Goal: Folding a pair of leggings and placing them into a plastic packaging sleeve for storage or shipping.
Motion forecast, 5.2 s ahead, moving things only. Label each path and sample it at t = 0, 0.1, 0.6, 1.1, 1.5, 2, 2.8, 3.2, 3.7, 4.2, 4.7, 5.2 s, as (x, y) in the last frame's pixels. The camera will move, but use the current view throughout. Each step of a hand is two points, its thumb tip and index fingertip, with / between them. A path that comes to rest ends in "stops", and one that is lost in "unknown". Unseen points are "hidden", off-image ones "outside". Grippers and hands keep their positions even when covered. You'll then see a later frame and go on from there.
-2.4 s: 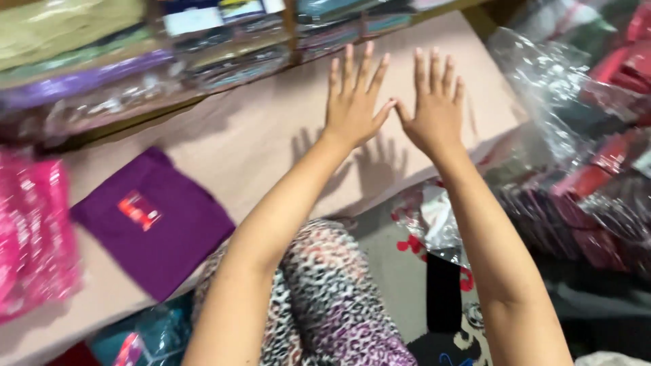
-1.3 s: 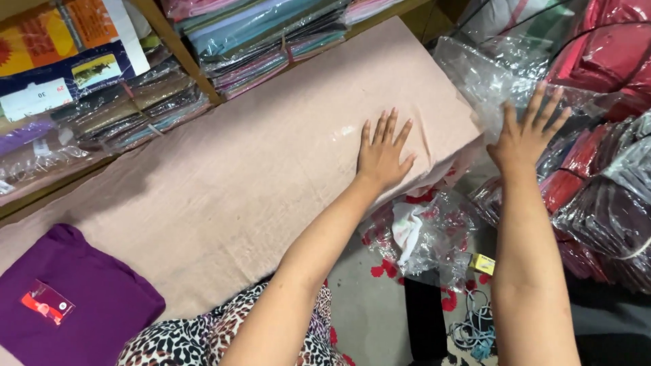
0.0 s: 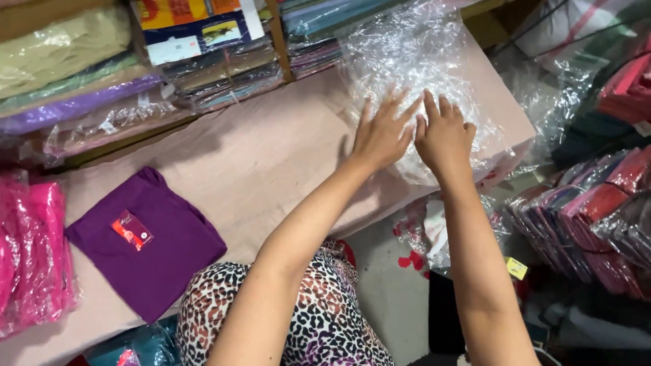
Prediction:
bunch of clear plastic sleeves: (417, 86) (419, 84) (424, 100) (416, 99) (417, 103) (440, 104) stops
clear plastic sleeve: (539, 102) (539, 102) (539, 102) (542, 107) (590, 56) (435, 83) (423, 90) (434, 95) (439, 89) (432, 94) (437, 91) hidden
clear plastic packaging sleeve: hidden hidden hidden hidden hidden hidden (543, 122) (543, 122) (543, 122) (545, 147) (607, 152) (434, 76)
left hand: (406, 125)/(415, 98) (404, 143)/(410, 120) (471, 158)/(479, 117) (456, 164)/(458, 124) (450, 150)/(452, 112) (387, 108)/(380, 68) (425, 147)/(421, 114) (437, 144)/(433, 111) (443, 140)/(439, 108) (438, 143)/(435, 111) (441, 149)/(438, 108) (383, 84)/(381, 71)
right hand: (421, 123)/(427, 99) (413, 134)/(421, 112) (543, 111)/(586, 113) (541, 143)/(547, 148) (597, 91)/(622, 83) (434, 162)/(425, 137) (565, 135)/(576, 129) (508, 142)/(553, 136) (504, 144)/(532, 138) (499, 174)/(509, 172) (617, 193)/(618, 185) (412, 126)/(406, 107)

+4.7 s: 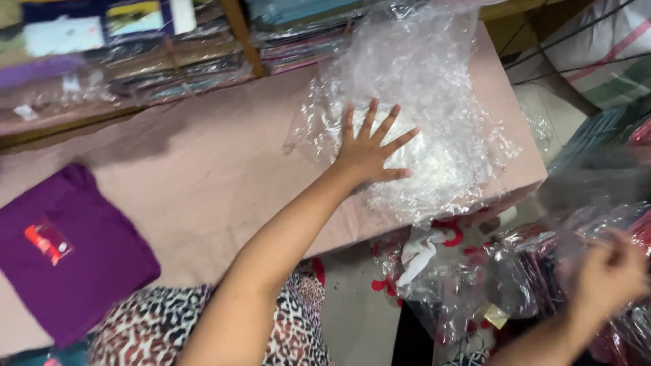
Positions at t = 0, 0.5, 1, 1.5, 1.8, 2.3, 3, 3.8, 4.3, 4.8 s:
folded purple leggings: (66, 252) (66, 252) (66, 252) (66, 252) (66, 252) (66, 252) (94, 252) (120, 211) (170, 188) (168, 184)
bunch of clear plastic sleeves: (412, 127) (412, 127) (448, 137) (270, 233) stops
clear plastic packaging sleeve: (595, 203) (379, 110) (419, 124) (128, 253) outside outside outside outside (45, 242) outside
left hand: (411, 173)/(414, 125) (338, 100)/(335, 84) (388, 118)/(364, 87) (197, 198)/(221, 159) outside/(15, 206) (47, 312)/(10, 300) (18, 276)/(31, 266) (62, 223)/(21, 199) (157, 237)/(108, 204) (115, 258)/(125, 235)
right hand: (601, 244)/(604, 234) (378, 146)/(374, 124) (394, 141)/(413, 110) (377, 187)/(376, 145) (171, 266)/(123, 280) (110, 246)/(80, 206) (140, 239)/(127, 192) (145, 202)/(147, 157) (217, 172)/(230, 158) (152, 196)/(148, 177)

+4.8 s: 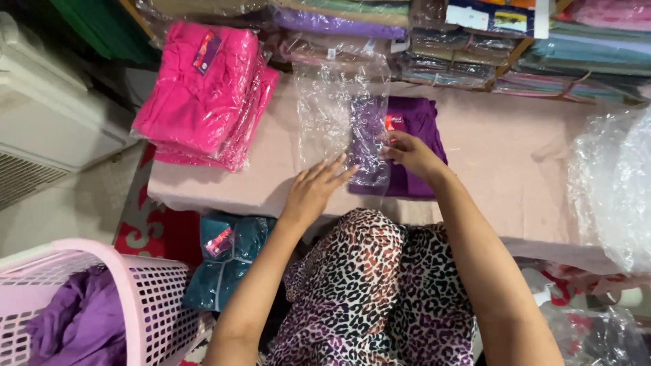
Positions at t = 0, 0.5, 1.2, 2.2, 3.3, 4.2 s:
folded purple leggings: (397, 147) (395, 150) (390, 151) (402, 152) (391, 189) (401, 174)
clear plastic packaging sleeve: (342, 124) (314, 133) (314, 133) (314, 133) (338, 112) (362, 86)
left hand: (330, 182)/(355, 168) (357, 162)/(371, 143) (379, 138)/(349, 116) (393, 112)/(388, 93) (335, 143)/(335, 128) (382, 176)/(380, 180)
right hand: (383, 151)/(381, 137) (413, 131)/(438, 117) (401, 143)/(427, 131) (399, 130)/(415, 109) (380, 170)/(372, 146) (404, 155)/(383, 144)

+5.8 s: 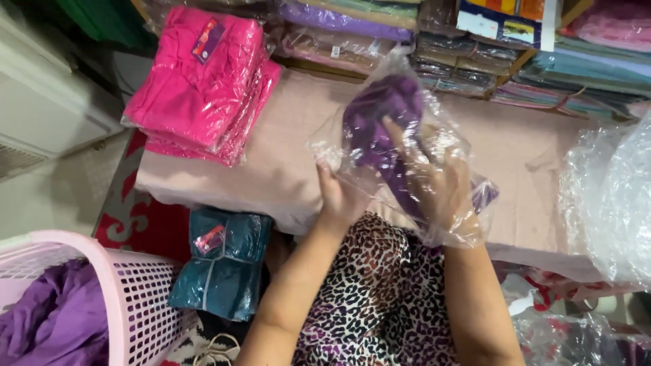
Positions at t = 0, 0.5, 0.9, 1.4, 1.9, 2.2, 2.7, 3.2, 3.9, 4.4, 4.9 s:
folded purple leggings: (407, 153) (424, 142) (424, 154) (425, 161) (423, 154) (421, 153) (411, 151) (403, 151) (405, 148) (393, 139) (381, 128)
clear plastic packaging sleeve: (402, 150) (425, 143) (423, 153) (425, 163) (423, 154) (421, 154) (412, 152) (404, 154) (406, 151) (395, 142) (383, 130)
left hand: (317, 141)/(371, 119) (370, 130)/(384, 126) (372, 125)/(347, 110) (362, 148)/(379, 138) (373, 116)/(350, 97) (362, 120)/(346, 99) (353, 121)/(336, 102) (355, 119)/(347, 108) (405, 154)/(398, 115) (433, 211)/(447, 169) (429, 195)/(440, 188)
right hand: (377, 158)/(387, 120) (420, 122)/(423, 115) (411, 158)/(405, 134) (451, 196)/(447, 171) (422, 191)/(423, 163) (403, 169)/(396, 140) (377, 148)/(379, 128) (378, 148)/(368, 135) (397, 182)/(393, 159) (380, 175)/(372, 150) (364, 157)/(355, 130)

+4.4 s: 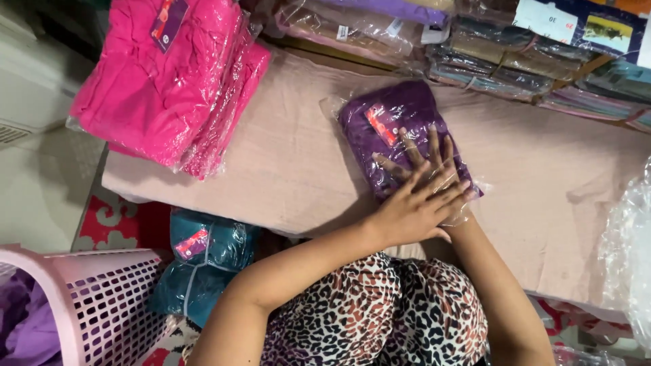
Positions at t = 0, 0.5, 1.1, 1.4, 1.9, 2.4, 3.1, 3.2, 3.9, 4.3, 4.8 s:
folded purple leggings: (405, 147) (390, 134) (396, 136) (386, 130) (379, 135) (366, 110) (396, 141) (393, 144) (394, 153) (399, 160) (399, 138)
clear plastic packaging sleeve: (407, 153) (392, 137) (398, 142) (389, 134) (379, 137) (366, 114) (398, 148) (393, 150) (394, 158) (398, 167) (400, 148)
left hand: (446, 236)/(469, 192) (444, 220)/(458, 213) (398, 198)/(415, 180) (425, 211)/(431, 190) (418, 191)/(425, 178) (405, 187)/(420, 175) (375, 198)/(398, 177) (375, 198)/(399, 188) (361, 214)/(360, 198) (362, 217)/(371, 200) (403, 154)/(403, 123)
right hand: (386, 190)/(378, 161) (367, 171)/(358, 137) (398, 206)/(399, 167) (395, 189)/(392, 160) (378, 162)/(381, 128) (340, 135)/(336, 103) (448, 237)/(447, 221) (451, 243)/(451, 226) (414, 217)/(417, 185) (392, 223)/(399, 196) (406, 205)/(394, 188)

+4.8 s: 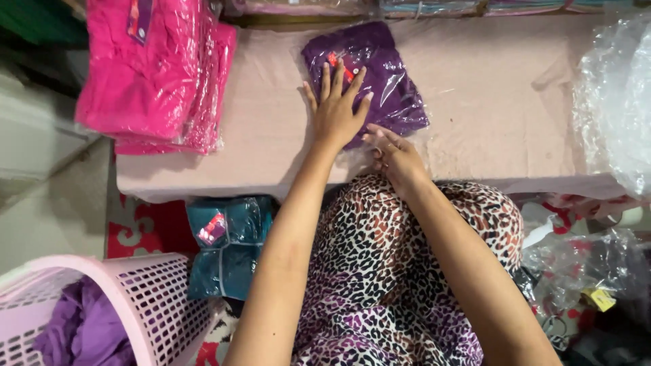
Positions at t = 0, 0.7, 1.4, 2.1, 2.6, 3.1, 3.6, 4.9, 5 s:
folded purple leggings: (364, 83) (366, 86) (360, 85) (377, 96) (351, 125) (292, 89) (355, 80) (343, 86) (353, 106)
clear plastic packaging sleeve: (366, 89) (367, 92) (363, 94) (377, 96) (349, 120) (308, 82) (361, 86) (346, 96) (354, 113)
left hand: (372, 98)/(366, 72) (367, 100)/(364, 74) (330, 155)/(344, 137) (327, 116)/(338, 103) (266, 67)/(297, 50) outside (394, 86)/(388, 62) (314, 149)/(321, 143) (313, 150)/(324, 147)
right hand: (382, 135)/(370, 126) (396, 153)/(397, 153) (447, 158)/(442, 118) (454, 77)/(451, 80) (453, 92)/(471, 28) (419, 112)/(420, 105) (480, 152)/(480, 134) (405, 138)/(400, 135) (423, 134)/(420, 133)

